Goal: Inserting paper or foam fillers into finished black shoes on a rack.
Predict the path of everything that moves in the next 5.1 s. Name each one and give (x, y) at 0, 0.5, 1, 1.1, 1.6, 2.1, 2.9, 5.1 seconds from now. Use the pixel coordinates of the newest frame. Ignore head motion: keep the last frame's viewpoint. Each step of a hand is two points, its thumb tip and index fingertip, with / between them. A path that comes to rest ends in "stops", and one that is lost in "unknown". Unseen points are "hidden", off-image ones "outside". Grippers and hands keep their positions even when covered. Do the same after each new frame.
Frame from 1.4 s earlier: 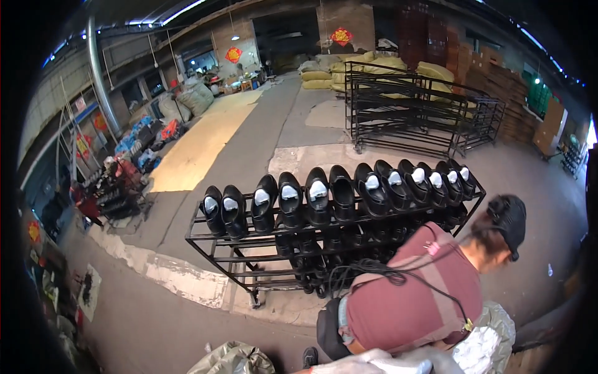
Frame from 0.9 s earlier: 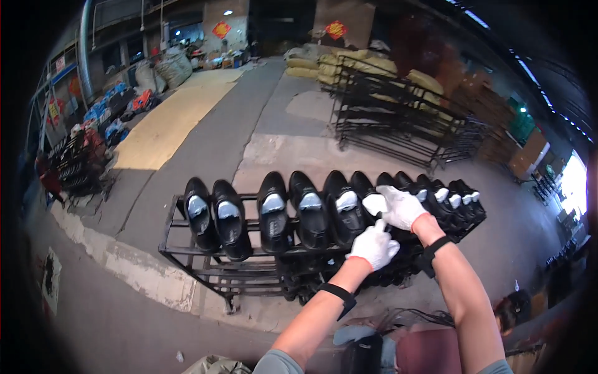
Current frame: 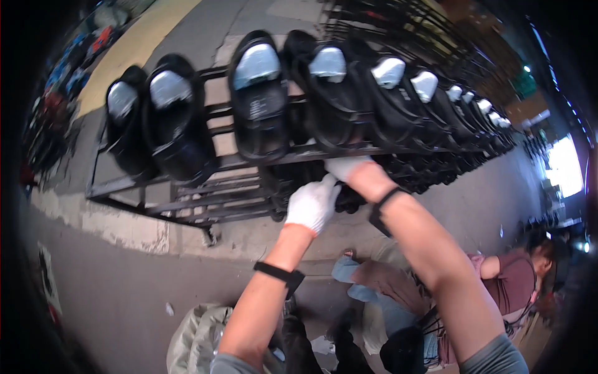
handful of white foam fillers: hidden hidden hidden hidden (443, 327) (414, 305) (314, 220) hidden
left hand: (331, 187)/(325, 182) (309, 244)/(304, 231) (430, 354)/(433, 351) (447, 330)/(450, 325) (433, 337)/(431, 333) outside (312, 228)/(309, 220) (73, 167)/(76, 144)
right hand: (319, 153)/(319, 143) (322, 356)/(317, 342) (450, 323)/(456, 319) (446, 315)/(451, 309) (448, 331)/(453, 327) outside/(429, 366) (296, 177)/(297, 173) (258, 261)/(265, 256)

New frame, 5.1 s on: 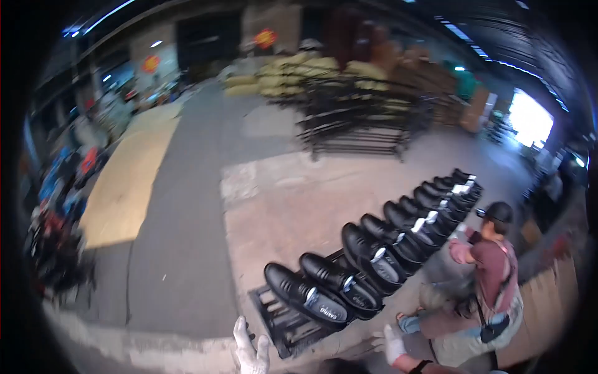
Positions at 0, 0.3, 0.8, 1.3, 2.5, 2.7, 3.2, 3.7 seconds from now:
left hand: (259, 338)/(244, 321) (271, 301)/(263, 286) (184, 293)/(188, 289) (234, 215)/(239, 213) (378, 157)/(383, 159) (383, 152)/(385, 156) (419, 152)/(420, 156) (444, 153)/(444, 156)
right hand: (389, 331)/(386, 329) (367, 335)/(348, 332) (350, 346)/(340, 341) outside (354, 224)/(349, 224) (367, 221)/(364, 225) (411, 199)/(410, 205) (427, 195)/(425, 196)

